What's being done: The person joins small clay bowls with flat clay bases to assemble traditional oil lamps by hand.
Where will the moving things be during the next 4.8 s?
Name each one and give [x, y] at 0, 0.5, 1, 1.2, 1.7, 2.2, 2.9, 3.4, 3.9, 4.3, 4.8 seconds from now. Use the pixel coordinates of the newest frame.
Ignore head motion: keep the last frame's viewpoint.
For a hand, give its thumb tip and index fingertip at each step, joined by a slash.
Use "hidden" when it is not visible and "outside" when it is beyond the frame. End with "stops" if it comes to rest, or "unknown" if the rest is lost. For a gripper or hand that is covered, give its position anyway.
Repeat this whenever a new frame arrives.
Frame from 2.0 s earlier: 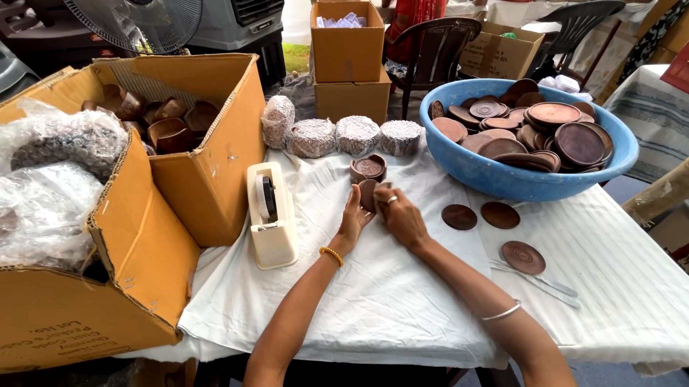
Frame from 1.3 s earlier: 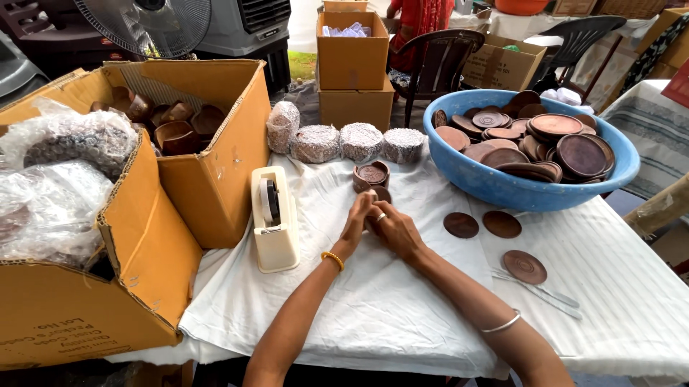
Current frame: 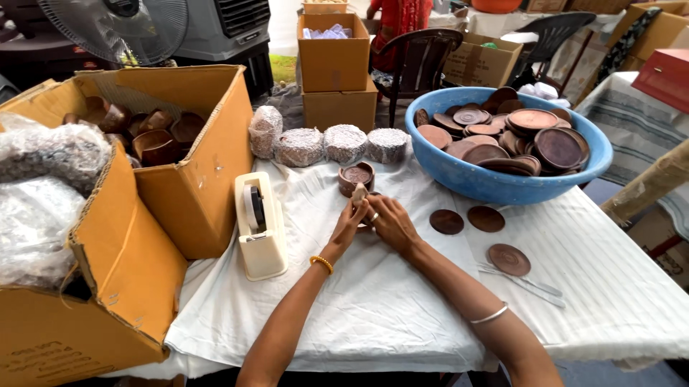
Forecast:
round brown disc: [365, 214] [357, 214] [364, 210] [361, 208] [352, 204] [362, 202] [362, 205] [359, 204] [362, 204] [364, 206] [369, 213]
small beige sandpaper piece: [360, 193] [358, 194] [375, 206] [379, 208] [359, 205] [363, 216] [367, 220] [368, 218] [367, 216] [372, 211] [378, 202]
left hand: [364, 201]/[367, 195] [359, 216]/[359, 204] [368, 219]/[366, 206] [362, 211]/[358, 203] [336, 192]/[357, 189] [344, 194]/[368, 200] [348, 200]/[370, 205] [341, 198]/[367, 198] [345, 197]/[367, 200] [350, 197]/[368, 195] [357, 198]/[376, 204]
right hand: [366, 217]/[359, 201] [365, 218]/[357, 196] [375, 201]/[370, 190] [378, 202]/[371, 193] [367, 216]/[360, 195] [370, 218]/[363, 202] [368, 214]/[369, 201] [370, 216]/[370, 203] [369, 220]/[367, 206] [374, 217]/[370, 203] [378, 203]/[379, 188]

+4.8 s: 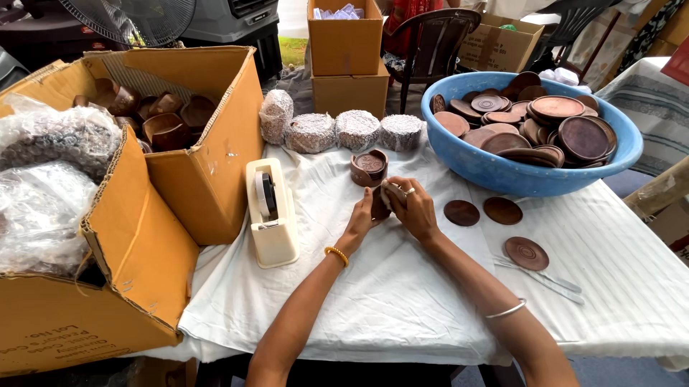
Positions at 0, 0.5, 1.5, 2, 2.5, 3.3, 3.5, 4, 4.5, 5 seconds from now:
round brown disc: [379, 203] [366, 193] [376, 198] [352, 186] [374, 161] stops
round dark brown disc: [462, 213] [462, 213] [462, 213] [462, 213] [462, 213] [473, 216] [471, 216] [391, 177] [381, 198] [379, 204]
small beige sandpaper piece: [389, 192] [375, 211] [378, 200] hidden hidden hidden hidden hidden hidden hidden
left hand: [367, 188]/[386, 195] [350, 186]/[371, 185] [362, 187]/[381, 190] [349, 179]/[346, 179] [364, 156]/[357, 151] [478, 235]/[469, 201] [474, 227]/[465, 211] [388, 172]/[384, 165] [385, 214]/[376, 181] [382, 216]/[381, 184]
right hand: [388, 194]/[390, 178] [375, 214]/[375, 201] [376, 207]/[375, 194] [403, 193]/[399, 185] [401, 194]/[400, 188] [400, 199]/[397, 189] [401, 198]/[397, 189] [405, 199]/[404, 197] [390, 202]/[386, 186] [387, 201]/[380, 189]

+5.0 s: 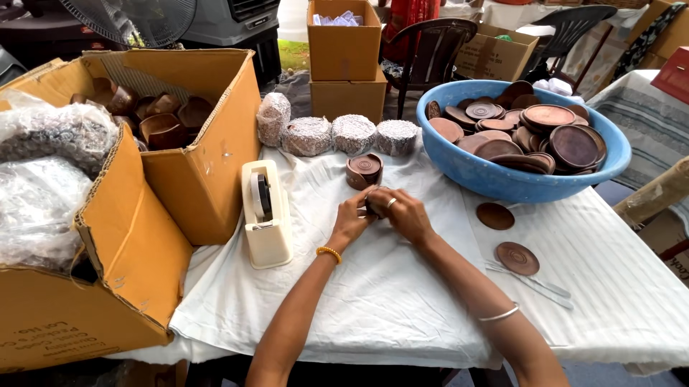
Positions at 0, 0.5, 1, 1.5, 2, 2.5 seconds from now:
right hand: [380, 201]/[373, 189] [377, 204]/[369, 193] [386, 205]/[372, 191] [382, 208]/[370, 195] [383, 205]/[373, 194] [394, 196]/[385, 186]

